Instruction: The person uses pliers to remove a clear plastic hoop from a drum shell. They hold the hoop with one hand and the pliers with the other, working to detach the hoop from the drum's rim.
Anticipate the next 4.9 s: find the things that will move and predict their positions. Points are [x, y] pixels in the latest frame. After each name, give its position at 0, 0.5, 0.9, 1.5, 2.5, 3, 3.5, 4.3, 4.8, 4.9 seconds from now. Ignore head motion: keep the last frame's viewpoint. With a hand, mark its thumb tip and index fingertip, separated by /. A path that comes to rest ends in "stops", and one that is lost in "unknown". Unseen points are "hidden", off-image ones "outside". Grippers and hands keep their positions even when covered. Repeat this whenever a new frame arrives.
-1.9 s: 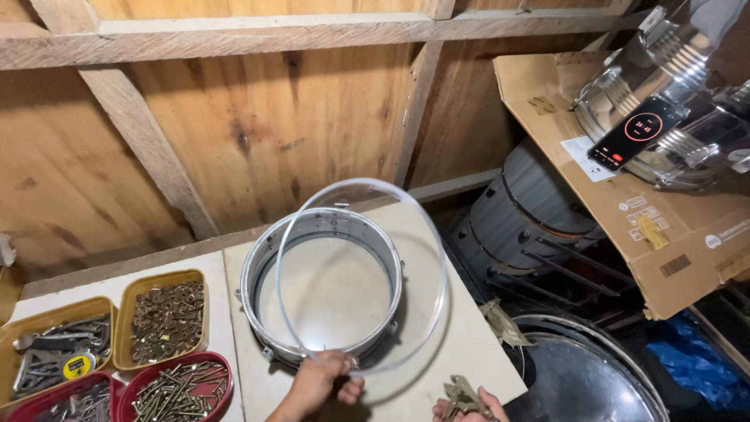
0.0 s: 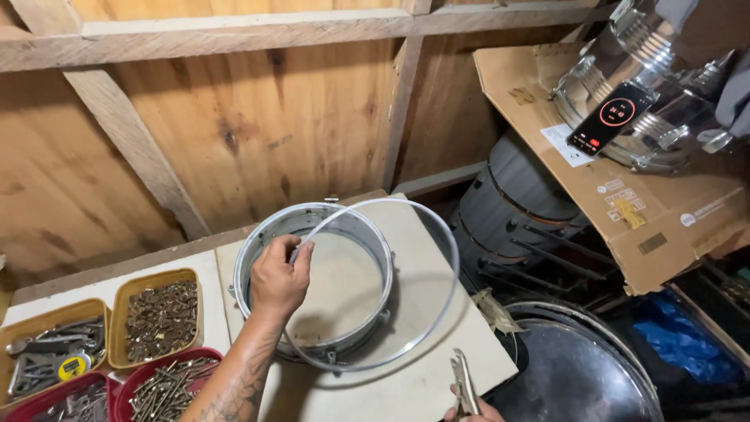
clear drumhead with silver hoop: [369, 285] [376, 256] [359, 268] [373, 262] [381, 263] [382, 263] [386, 271] [400, 275] [391, 259] [387, 257]
metal locking pliers: [465, 387] [432, 376] [409, 377] [403, 368] [392, 363] [390, 362] [391, 364] [399, 362] [394, 349] [396, 348]
left hand: [308, 247]/[298, 244] [279, 243]/[276, 242] [257, 268]/[252, 262] [282, 265]/[277, 260] [288, 264]/[282, 258] [290, 264]/[284, 258] [295, 270]/[290, 263] [311, 277]/[306, 269] [301, 253]/[301, 257] [306, 252]/[298, 255]
right hand: [464, 415]/[452, 387] [432, 410]/[424, 375] [413, 414]/[407, 370] [408, 406]/[393, 366] [395, 396]/[384, 370] [393, 394]/[387, 381] [388, 383]/[392, 386] [399, 380]/[397, 373] [398, 372]/[403, 362] [401, 371]/[398, 356]

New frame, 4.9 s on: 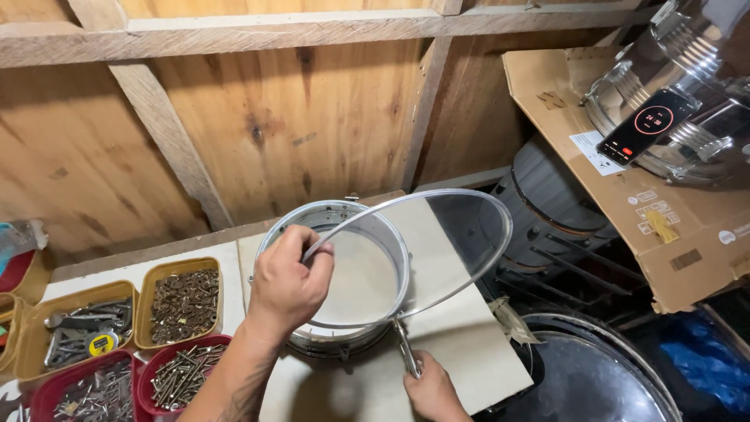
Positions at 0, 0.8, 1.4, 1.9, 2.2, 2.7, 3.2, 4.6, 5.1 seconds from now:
clear drumhead with silver hoop: [403, 258] [408, 266] [413, 267] [422, 270] [421, 267] [419, 267] [419, 267] [424, 274] [425, 275]
metal locking pliers: [407, 351] [413, 350] [414, 351] [418, 353] [419, 351] [421, 351] stops
left hand: [323, 249]/[315, 251] [336, 252]/[336, 262] [340, 254]/[339, 261] [348, 259]/[344, 264] [346, 258]/[343, 263] [346, 257]/[343, 265] [346, 255]/[342, 263] [350, 262]/[346, 267] [354, 263]/[347, 268]
right hand: [410, 374]/[408, 359] [417, 373]/[419, 378] [418, 371]/[417, 374] [422, 372]/[416, 368] [422, 371]/[417, 373] [421, 368]/[424, 374] [421, 366]/[424, 369] [421, 365]/[428, 376] [422, 364]/[429, 374]

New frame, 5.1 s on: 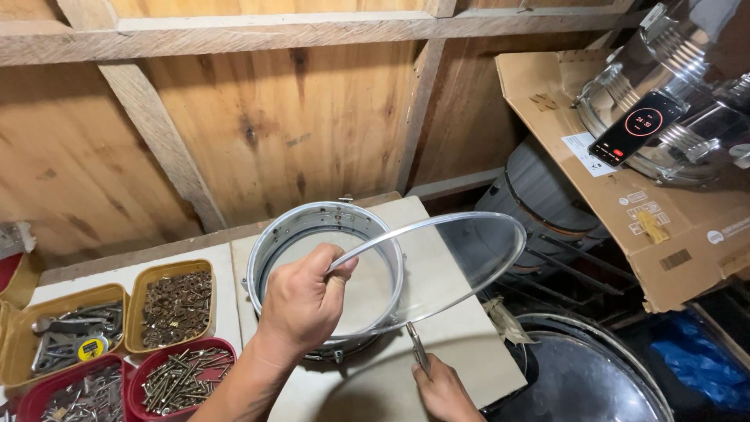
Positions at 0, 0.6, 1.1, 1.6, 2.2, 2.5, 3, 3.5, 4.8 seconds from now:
clear drumhead with silver hoop: [420, 275] [426, 279] [425, 280] [424, 283] [434, 292] [434, 289] [432, 290] [435, 291] [422, 272]
left hand: [347, 265]/[341, 269] [352, 271]/[348, 271] [352, 273]/[347, 273] [352, 275]/[347, 276] [358, 285]/[351, 288] [358, 283]/[352, 287] [357, 283]/[352, 285] [362, 284]/[352, 288] [321, 304]/[339, 308]
right hand: [417, 365]/[424, 375] [418, 364]/[420, 368] [418, 368]/[421, 375] [419, 367]/[423, 373] [420, 369]/[423, 373] [419, 367]/[422, 371] [421, 368]/[424, 372] [420, 367]/[425, 372] [406, 376]/[403, 386]

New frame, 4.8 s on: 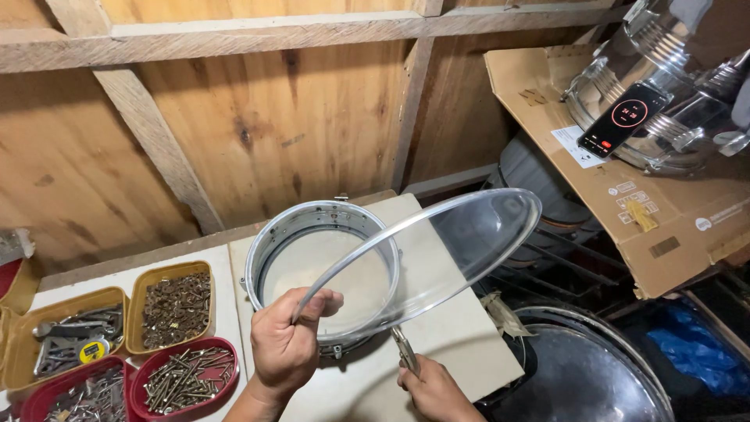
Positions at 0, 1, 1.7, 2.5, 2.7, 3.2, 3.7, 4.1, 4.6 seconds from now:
clear drumhead with silver hoop: [416, 265] [429, 275] [423, 272] stops
left hand: [316, 296]/[334, 300] [330, 300]/[342, 302] [331, 296]/[342, 298] [334, 292]/[344, 298] [332, 290]/[344, 295] stops
right hand: [404, 368]/[402, 378] [403, 364]/[409, 378] [401, 365]/[402, 378] [401, 363]/[401, 378] [403, 359]/[404, 373] [405, 357]/[415, 371] stops

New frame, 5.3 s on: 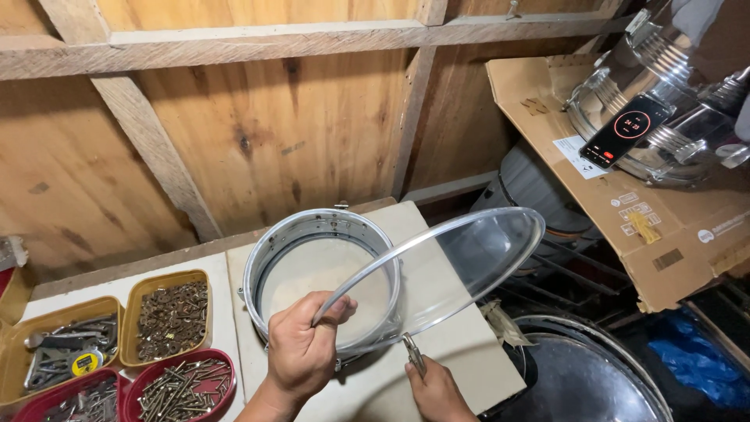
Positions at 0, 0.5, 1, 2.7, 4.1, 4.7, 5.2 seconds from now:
clear drumhead with silver hoop: [427, 280] [424, 280] [423, 280] [432, 225] [395, 258] [394, 256] [388, 256]
metal locking pliers: [415, 356] [415, 357] [416, 358] [383, 333] [376, 371] [406, 343] [410, 349]
left hand: [341, 301]/[351, 308] [340, 303]/[351, 310] [342, 304]/[351, 311] outside/[318, 403] [320, 321]/[333, 315] [331, 328]/[340, 327] [334, 343]/[347, 340]
right hand: [409, 366]/[415, 376] [409, 366]/[413, 380] [410, 365]/[418, 377] [371, 339]/[375, 357] [368, 384]/[373, 404] [402, 353]/[409, 363] [405, 358]/[411, 372]

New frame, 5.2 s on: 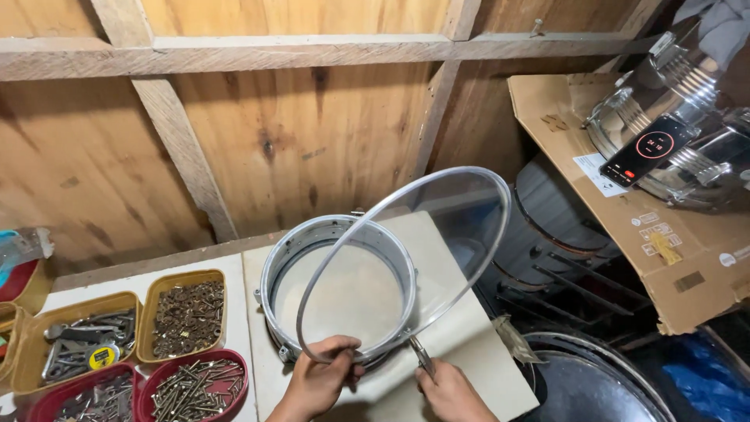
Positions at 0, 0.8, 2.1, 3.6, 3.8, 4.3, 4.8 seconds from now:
clear drumhead with silver hoop: [404, 265] [420, 276] [430, 286] [422, 291] [417, 284] [429, 298] [417, 290]
left hand: [350, 350]/[362, 347] [346, 351]/[360, 349] [348, 355]/[362, 357] [346, 363]/[358, 360] [346, 362]/[358, 360] [346, 366]/[360, 364] [343, 367]/[362, 370]

